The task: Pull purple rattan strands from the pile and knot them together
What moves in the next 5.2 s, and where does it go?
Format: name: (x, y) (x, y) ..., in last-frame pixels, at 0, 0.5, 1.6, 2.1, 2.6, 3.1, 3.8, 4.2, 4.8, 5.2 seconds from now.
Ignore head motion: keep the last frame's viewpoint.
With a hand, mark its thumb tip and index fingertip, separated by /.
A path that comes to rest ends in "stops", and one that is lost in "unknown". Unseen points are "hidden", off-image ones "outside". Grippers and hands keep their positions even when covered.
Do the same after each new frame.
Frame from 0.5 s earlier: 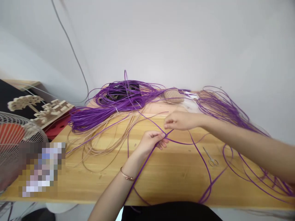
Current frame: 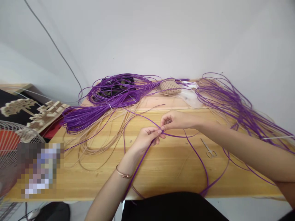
purple rattan working strands: (162, 131) (162, 131) (160, 130) (160, 133) (161, 133) (159, 132) (157, 132) (159, 134) (159, 134) (157, 136)
left hand: (164, 131)/(164, 135) (163, 131)/(163, 135) (161, 130)/(156, 136) (162, 131)/(160, 137) (163, 132)/(159, 141) (160, 130)/(160, 134) (157, 128)/(154, 136) (160, 131)/(156, 136) (161, 132)/(159, 133) (159, 129)/(155, 132)
right hand: (161, 131)/(163, 130) (161, 130)/(163, 129) (161, 132)/(160, 131) (161, 135)/(160, 133) (162, 135)/(161, 133) (161, 129)/(163, 127) (159, 132)/(159, 134) (160, 130)/(160, 134) (159, 129)/(163, 132) (158, 132)/(162, 137)

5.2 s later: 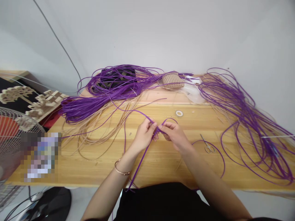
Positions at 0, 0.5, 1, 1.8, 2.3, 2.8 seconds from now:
left hand: (160, 122)/(155, 125) (155, 121)/(152, 124) (154, 124)/(153, 125) (157, 122)/(154, 126) (163, 130)/(160, 138) (162, 130)/(161, 134)
right hand: (158, 125)/(162, 130) (158, 127)/(160, 130) (154, 133)/(157, 135) (159, 130)/(161, 135) (162, 128)/(164, 132) (163, 126)/(164, 129)

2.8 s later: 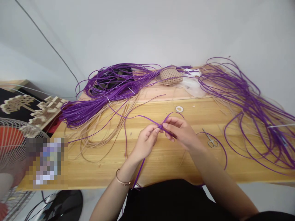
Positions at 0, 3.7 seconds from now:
purple rattan working strands: (161, 126) (153, 106)
left hand: (160, 128)/(161, 132) (155, 106)/(153, 106)

